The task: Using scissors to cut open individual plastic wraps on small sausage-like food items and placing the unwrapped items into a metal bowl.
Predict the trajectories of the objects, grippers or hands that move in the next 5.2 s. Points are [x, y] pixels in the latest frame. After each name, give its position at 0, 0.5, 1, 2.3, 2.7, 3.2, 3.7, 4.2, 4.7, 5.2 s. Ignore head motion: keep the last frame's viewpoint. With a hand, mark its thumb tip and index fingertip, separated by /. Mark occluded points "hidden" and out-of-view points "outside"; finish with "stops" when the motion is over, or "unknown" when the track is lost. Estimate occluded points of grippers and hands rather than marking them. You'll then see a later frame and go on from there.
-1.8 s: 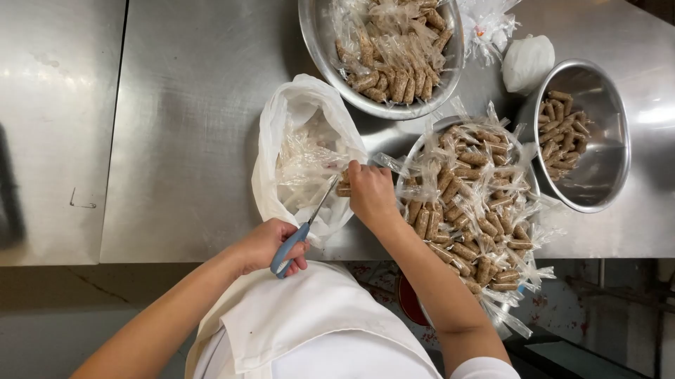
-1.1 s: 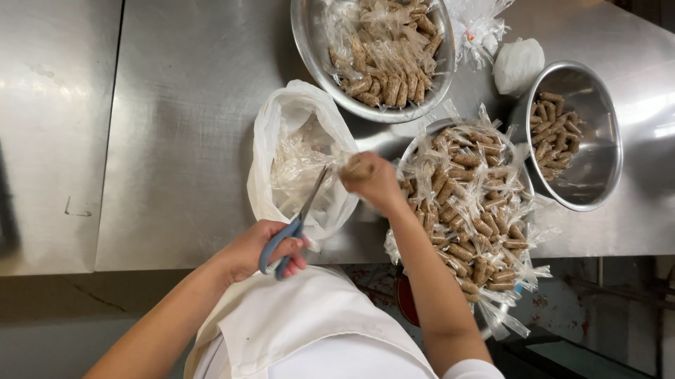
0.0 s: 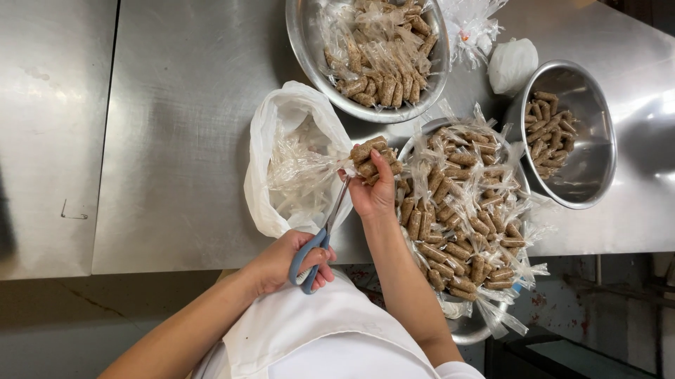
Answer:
blue-handled scissors: [324, 233] [325, 229] [322, 234] [303, 232] [316, 228] [371, 232] [387, 235] [406, 233] [515, 258] [453, 243]
bunch of wrapped sausages: [374, 159] [371, 161] [367, 167] [469, 164] hidden hidden hidden hidden hidden hidden
bunch of wrapped sausages: hidden hidden hidden hidden hidden [491, 220] [528, 226] [573, 226] [558, 236] [507, 231]
left hand: [331, 256]/[333, 259] [332, 250]/[333, 255] [331, 256]/[330, 260] [309, 249]/[313, 255] [322, 246]/[325, 253] [378, 248]/[377, 254] [394, 251]/[393, 255] [413, 250]/[411, 253] [508, 277]/[530, 243] [454, 265]/[459, 234]
right hand: [373, 154]/[370, 150] [370, 155]/[366, 151] [362, 161]/[365, 156] [491, 160]/[480, 153] [497, 229]/[494, 216] [488, 235]/[499, 223] [532, 242]/[534, 232] [558, 226]/[573, 217] [532, 236]/[538, 224] [509, 243]/[507, 223]

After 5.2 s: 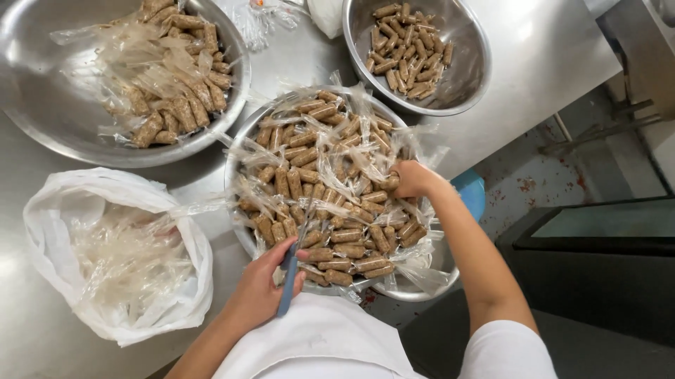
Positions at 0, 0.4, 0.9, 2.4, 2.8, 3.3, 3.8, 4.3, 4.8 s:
blue-handled scissors: [295, 253] [271, 256] [275, 258] [291, 262] [291, 261] [269, 265] [237, 300] [147, 337] [115, 350]
bunch of wrapped sausages: [392, 181] [412, 184] [403, 189] [404, 201] [404, 197] [403, 187] [295, 199] [174, 252] [168, 263]
left hand: [305, 277]/[301, 237] [285, 281]/[281, 246] [287, 282]/[283, 249] [303, 283]/[296, 250] [302, 286]/[294, 252] [283, 288]/[274, 255] [242, 330]/[233, 332] [155, 368]/[147, 369] outside/[126, 374]
right hand: [398, 195]/[391, 172] [423, 192]/[405, 179] [401, 212]/[395, 162] [403, 212]/[396, 181] [408, 209]/[395, 191] [415, 201]/[401, 190] [287, 218]/[284, 206] [171, 277]/[161, 251] [181, 272]/[171, 265]

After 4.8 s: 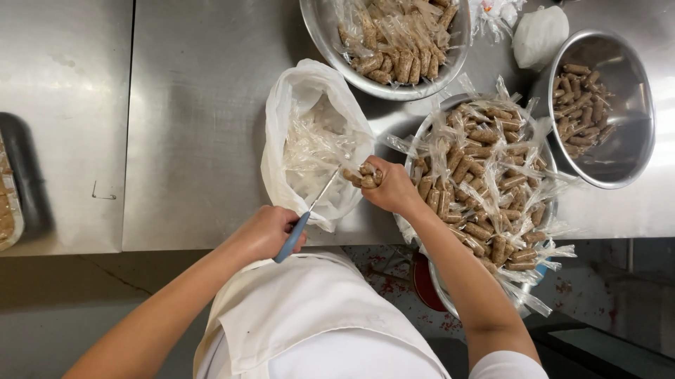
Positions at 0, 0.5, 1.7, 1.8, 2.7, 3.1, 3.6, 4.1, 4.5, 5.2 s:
blue-handled scissors: [306, 217] [308, 219] [311, 215] [310, 215] [348, 219] [345, 205] [343, 201] [344, 207] [335, 200] [317, 196]
bunch of wrapped sausages: [363, 176] [353, 171] [347, 176] [345, 177] [398, 133] [388, 138] [390, 140] [397, 135] [393, 145] [551, 119]
left hand: [306, 242]/[301, 239] [308, 245]/[304, 244] [316, 233]/[315, 239] [314, 231]/[314, 237] [356, 239]/[356, 246] [350, 223]/[353, 232] [349, 222]/[350, 230] [351, 227]/[352, 235] [344, 217]/[346, 225] [325, 211]/[328, 221]
right hand: [368, 188]/[365, 179] [362, 181]/[361, 170] [358, 189]/[354, 173] [356, 189]/[353, 175] [399, 135]/[401, 126] [392, 138]/[391, 130] [396, 141]/[393, 132] [407, 133]/[405, 126] [405, 142]/[400, 135] [586, 117]/[578, 104]

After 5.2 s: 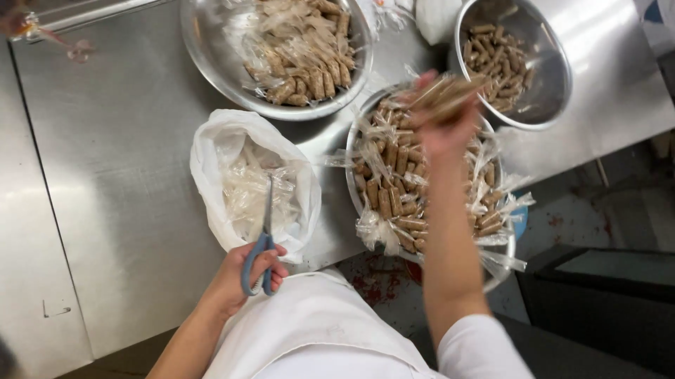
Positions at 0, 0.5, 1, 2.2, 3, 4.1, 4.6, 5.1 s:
blue-handled scissors: [265, 237] [195, 174] [210, 167] [326, 199] [388, 221] [397, 224] [395, 213] [330, 235]
bunch of wrapped sausages: hidden hidden hidden [465, 212] [500, 208] [477, 215] [477, 204] [439, 159]
left hand: [276, 249]/[284, 256] [200, 193]/[187, 176] [209, 187]/[189, 157] [324, 223]/[324, 192] [362, 237]/[388, 208] [373, 238]/[398, 209] [386, 230]/[395, 203] [350, 258]/[332, 237]
right hand: [471, 89]/[459, 80] [266, 202]/[257, 193] [255, 215]/[255, 215] [464, 222]/[466, 216] [496, 214]/[495, 205] [476, 239]/[472, 228] [469, 207]/[472, 193] [421, 170]/[430, 146]

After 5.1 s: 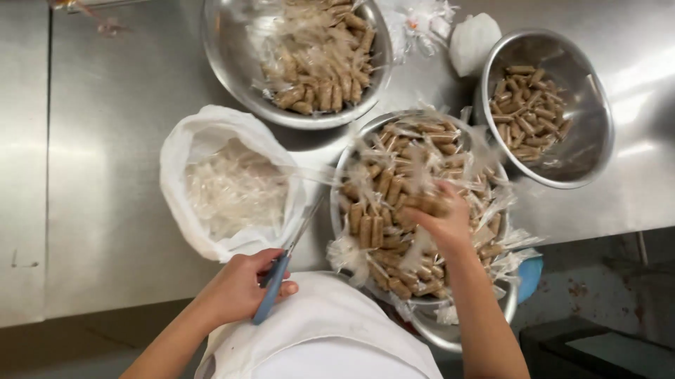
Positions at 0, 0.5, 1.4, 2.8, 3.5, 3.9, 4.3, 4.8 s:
blue-handled scissors: [285, 258] [232, 256] [199, 255] [182, 249] [220, 250] [216, 249] [221, 246] [224, 255]
bunch of wrapped sausages: [426, 203] [285, 189] [271, 198] [261, 194] [278, 163] [285, 165] [275, 172] [281, 173]
left hand: [296, 288]/[290, 260] [234, 284]/[226, 276] [200, 275]/[204, 278] [184, 267]/[191, 274] [227, 269]/[231, 279] [223, 265]/[229, 274] [226, 263]/[235, 274] [228, 278]/[236, 283]
right hand: [403, 211]/[420, 187] [273, 213]/[277, 186] [274, 208]/[270, 191] [261, 198]/[254, 192] [275, 161]/[287, 146] [279, 162]/[289, 153] [271, 167]/[285, 157] [277, 165]/[284, 161]

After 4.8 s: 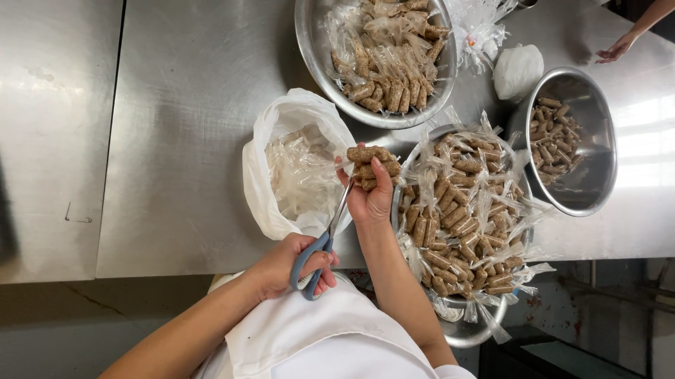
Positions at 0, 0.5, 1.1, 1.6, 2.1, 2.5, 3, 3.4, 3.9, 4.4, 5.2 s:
blue-handled scissors: [327, 238] [322, 233] [315, 231] [310, 232] [287, 226] [316, 223] [346, 228] [375, 231] [474, 232] [461, 192] [437, 210]
bunch of wrapped sausages: [372, 166] [372, 170] [366, 175] [359, 175] [528, 161] hidden hidden hidden hidden hidden hidden
bunch of wrapped sausages: hidden hidden hidden hidden hidden [465, 219] [501, 233] [481, 238] [492, 227] [454, 224] [481, 206]
left hand: [334, 260]/[335, 265] [333, 250]/[332, 258] [321, 255]/[323, 257] [317, 254]/[318, 255] [292, 239]/[297, 247] [324, 237]/[325, 246] [354, 243]/[354, 248] [384, 248]/[381, 249] [473, 248]/[475, 222] [477, 218]/[468, 196] [449, 235]/[439, 203]
right hand: [373, 159]/[375, 155] [373, 162]/[375, 160] [368, 163]/[368, 165] [359, 166]/[361, 167] [562, 163]/[534, 147] [480, 246]/[458, 221] [515, 249]/[496, 236] [481, 245]/[481, 244] [492, 225]/[485, 216] [440, 235]/[454, 220] [471, 208]/[475, 195]

